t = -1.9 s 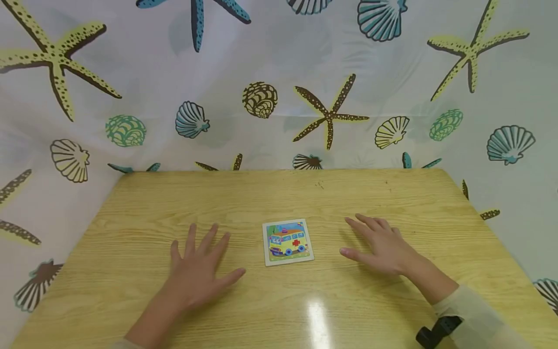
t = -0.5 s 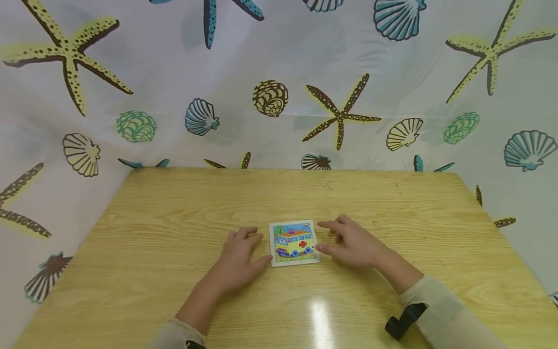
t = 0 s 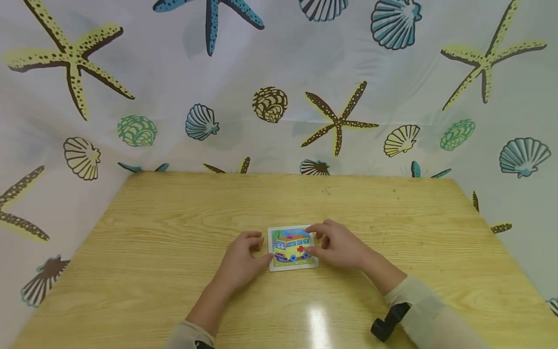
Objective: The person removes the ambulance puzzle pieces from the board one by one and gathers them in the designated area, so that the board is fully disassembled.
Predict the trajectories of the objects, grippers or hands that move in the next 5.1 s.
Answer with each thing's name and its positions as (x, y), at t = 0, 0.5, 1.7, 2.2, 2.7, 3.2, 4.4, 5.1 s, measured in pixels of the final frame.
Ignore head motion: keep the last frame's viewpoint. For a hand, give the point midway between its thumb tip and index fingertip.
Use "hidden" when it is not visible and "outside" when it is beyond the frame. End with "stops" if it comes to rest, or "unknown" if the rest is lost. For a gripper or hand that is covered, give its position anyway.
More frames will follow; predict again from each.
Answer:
right hand: (289, 235) (279, 236) (263, 231) (261, 232) (262, 232) (262, 235) (259, 232) (266, 228)

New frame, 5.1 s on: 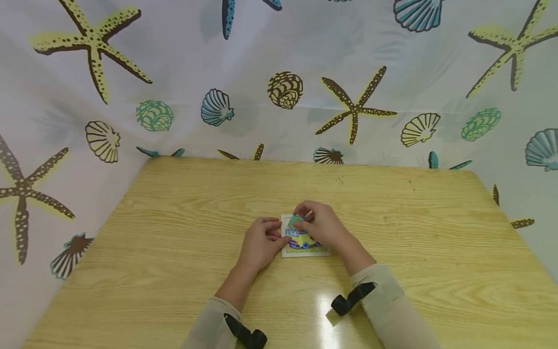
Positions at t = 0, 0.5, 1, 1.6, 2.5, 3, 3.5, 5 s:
green and blue corner puzzle piece: (296, 221) (302, 218) (312, 217) (326, 214) (335, 218) stops
right hand: (278, 214) (285, 210) (294, 211) (308, 208) (313, 212) (312, 208) (301, 209) (281, 219)

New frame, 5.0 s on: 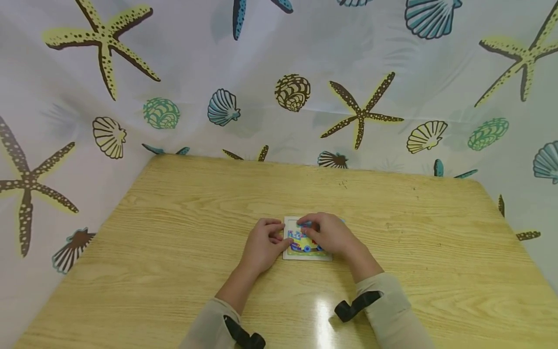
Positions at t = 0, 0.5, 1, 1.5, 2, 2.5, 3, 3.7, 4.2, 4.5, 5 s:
blue and orange edge puzzle piece: (306, 225) (308, 223) (307, 222) (308, 223) (311, 220) (319, 218) (329, 216) (350, 218) (357, 223) stops
right hand: (283, 222) (283, 221) (285, 217) (289, 216) (292, 213) (302, 212) (312, 210) (330, 211) (335, 214) (338, 216) (333, 211)

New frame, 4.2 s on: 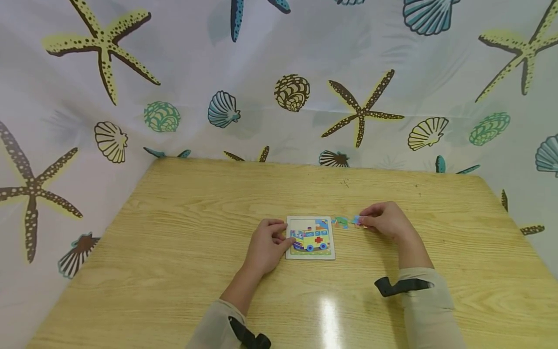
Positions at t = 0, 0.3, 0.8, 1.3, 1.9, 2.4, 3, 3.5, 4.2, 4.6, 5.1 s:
blue and orange corner puzzle piece: (323, 224) (323, 224) (323, 224) (323, 224) (323, 224) (320, 223) (316, 223) (322, 223) (338, 219) (348, 219) (358, 217)
right hand: (338, 213) (340, 215) (335, 210) (325, 211) (303, 220) (298, 225) (299, 226) (306, 217) (317, 214) (326, 214) (333, 212)

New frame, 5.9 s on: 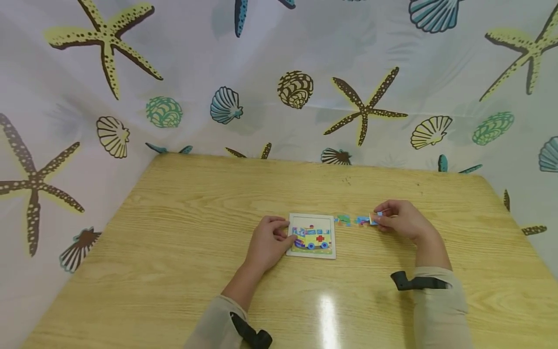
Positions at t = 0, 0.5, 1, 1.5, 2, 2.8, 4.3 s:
blue and orange corner puzzle piece: (377, 217) (386, 219) (384, 222) hidden hidden hidden (387, 222)
right hand: (350, 211) (359, 213) (358, 213) (350, 202) (337, 199) (321, 203) (286, 225)

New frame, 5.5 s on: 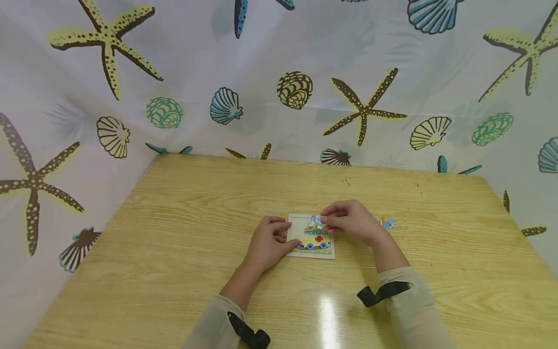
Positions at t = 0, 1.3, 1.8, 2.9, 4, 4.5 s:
ambulance windshield puzzle piece: (315, 224) (342, 233) (341, 235) hidden hidden hidden
right hand: (304, 213) (326, 224) (326, 227) (305, 220) (296, 224) (301, 219)

